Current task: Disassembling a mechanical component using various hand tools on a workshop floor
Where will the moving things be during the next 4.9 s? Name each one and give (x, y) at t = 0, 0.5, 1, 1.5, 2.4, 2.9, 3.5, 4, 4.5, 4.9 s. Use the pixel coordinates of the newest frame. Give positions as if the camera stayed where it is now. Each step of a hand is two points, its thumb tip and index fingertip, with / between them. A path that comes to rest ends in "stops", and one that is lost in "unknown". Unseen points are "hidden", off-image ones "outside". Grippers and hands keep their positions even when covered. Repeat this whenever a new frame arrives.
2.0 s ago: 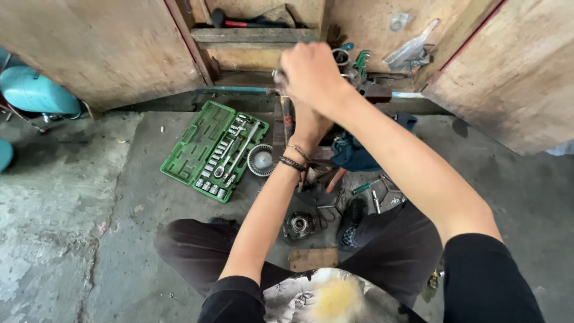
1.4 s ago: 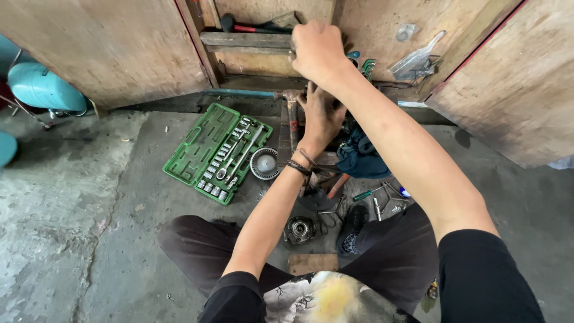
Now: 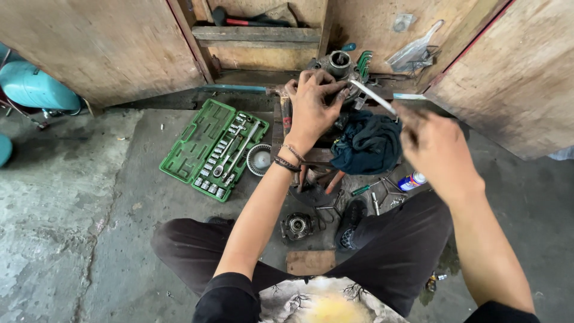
silver L-shaped socket wrench: (377, 99) (321, 86) (318, 64) (358, 105) (381, 99) (361, 109) (374, 106) (374, 94) (378, 91) (325, 100)
left hand: (346, 95)/(346, 87) (352, 90)/(326, 83) (335, 101)/(327, 82) (344, 86)/(344, 79) (348, 94)/(346, 87) (344, 95)/(346, 85) (349, 85)/(351, 79) (345, 84)/(346, 78) (346, 89)/(347, 83) (338, 88)/(347, 79)
right hand: (412, 133)/(396, 102) (282, 108)/(287, 101) (274, 61)/(276, 66) (371, 142)/(360, 112) (413, 135)/(400, 106) (380, 147)/(370, 119) (391, 143)/(382, 113) (387, 107)/(381, 100) (398, 107)/(387, 101) (297, 136)/(306, 106)

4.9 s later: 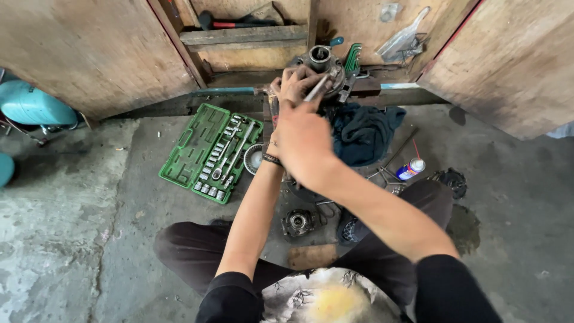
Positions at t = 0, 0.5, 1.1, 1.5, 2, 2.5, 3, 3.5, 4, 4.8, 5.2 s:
silver L-shaped socket wrench: (310, 96) (308, 93) (363, 77) (363, 87) (302, 91) (324, 96) (362, 88) (313, 99) (306, 95) (362, 89) (343, 100)
left hand: (324, 84)/(332, 75) (322, 87)/(325, 71) (329, 80)/(331, 74) (331, 85)/(333, 80) (306, 91)/(311, 78) (326, 80)/(328, 78) (332, 84)/(333, 77) (330, 86)/(329, 82) (319, 95)/(325, 82) (330, 86)/(331, 79) (329, 90)/(329, 82)
right hand: (286, 134)/(293, 104) (277, 123)/(285, 125) (395, 93)/(379, 82) (392, 109)/(391, 110) (260, 122)/(280, 101) (312, 129)/(307, 115) (384, 98)/(372, 90) (284, 124)/(292, 108) (278, 120)/(285, 119) (384, 106)/(372, 100) (357, 133)/(351, 112)

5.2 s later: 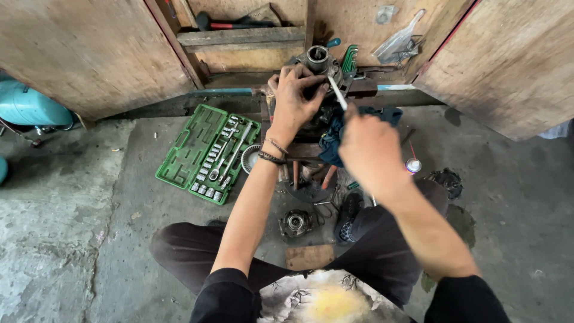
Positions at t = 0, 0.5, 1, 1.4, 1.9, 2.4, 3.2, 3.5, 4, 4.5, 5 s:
silver L-shaped socket wrench: (342, 100) (296, 82) (341, 99) (359, 89) (345, 101) (294, 89) (358, 87) (363, 84) (357, 94) (298, 93) (305, 86)
left hand: (328, 90)/(327, 82) (326, 90)/(317, 79) (327, 81)/(328, 72) (327, 83)/(328, 73) (326, 89)/(327, 81) (260, 94)/(277, 89) (331, 83)/(332, 73) (330, 84)/(331, 74) (330, 86)/(330, 79) (307, 84)/(317, 68) (317, 81)/(320, 74)
right hand: (355, 133)/(350, 112) (246, 99)/(265, 90) (348, 127)/(345, 118) (378, 106)/(366, 95) (353, 131)/(355, 138) (268, 119)/(278, 115) (375, 105)/(364, 95) (385, 95)/(369, 83) (375, 116)/(367, 108) (270, 110)/(281, 109) (261, 108)/(273, 116)

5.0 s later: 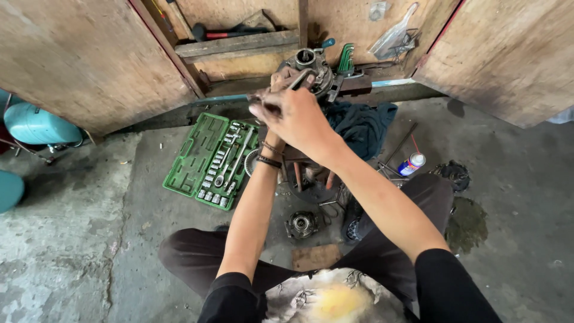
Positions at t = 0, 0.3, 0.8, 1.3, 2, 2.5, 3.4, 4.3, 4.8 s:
silver L-shaped socket wrench: (291, 86) (329, 96) (350, 80) (348, 89) (295, 78) (325, 101) (349, 81) (297, 100) (290, 90)
left hand: (308, 82)/(312, 74) (318, 81)/(318, 70) (320, 83)/(320, 74) (321, 85)/(321, 78) (299, 89)/(308, 73) (316, 83)/(318, 74) (319, 84)/(320, 77) (322, 88)/(320, 80) (273, 94)/(295, 87)
right hand: (250, 110)/(264, 117) (339, 126)/(328, 94) (375, 88)/(357, 79) (365, 111)/(369, 112) (244, 93)/(254, 92) (331, 128)/(322, 97) (380, 90)/(376, 91) (268, 130)/(276, 119) (253, 119)/(265, 120)

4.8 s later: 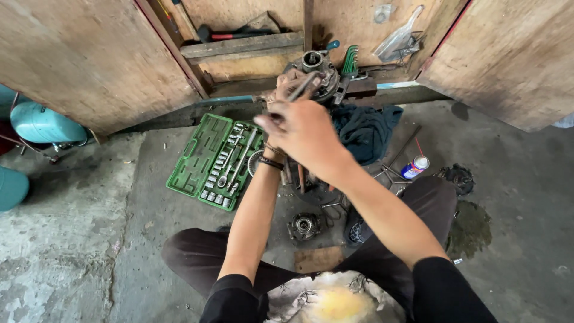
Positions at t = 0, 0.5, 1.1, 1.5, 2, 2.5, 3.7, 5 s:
silver L-shaped socket wrench: (295, 94) (353, 88) (345, 99) (293, 93) (294, 95) (351, 89) (352, 85) (292, 90)
left hand: (277, 97)/(299, 91) (323, 87)/(324, 77) (322, 90)/(322, 82) (325, 99)/(319, 82) (280, 103)/(299, 81) (325, 88)/(326, 79) (322, 93)/(320, 88) (318, 90)/(313, 84)
right hand: (259, 122)/(270, 124) (384, 103)/(369, 92) (363, 128)/(353, 120) (258, 115)/(266, 106) (258, 114)/(265, 121) (368, 103)/(358, 93) (393, 101)/(384, 95) (250, 107)/(266, 108)

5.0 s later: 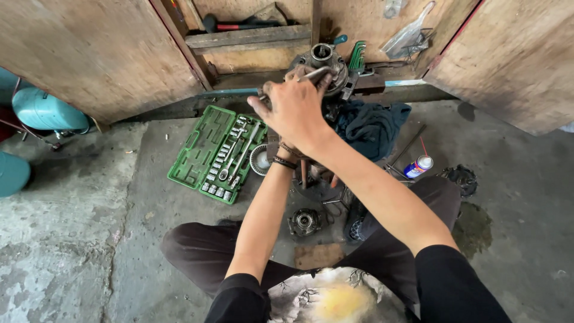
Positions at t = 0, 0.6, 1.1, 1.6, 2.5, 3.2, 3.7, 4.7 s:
silver L-shaped socket wrench: (300, 80) (361, 80) (364, 73) (356, 90) (297, 82) (364, 76) (363, 80) (291, 56)
left hand: (327, 81)/(322, 75) (331, 79)/(333, 70) (332, 82)/(333, 73) (330, 85)/(330, 77) (289, 94)/(322, 69) (335, 79)/(335, 68) (331, 80)/(331, 72) (324, 95)/(310, 71)
right hand: (257, 97)/(273, 99) (381, 94)/(377, 85) (396, 84)/(381, 75) (379, 118)/(385, 121) (259, 107)/(266, 103) (388, 81)/(378, 77) (387, 91)/(385, 92) (281, 52)/(284, 61)

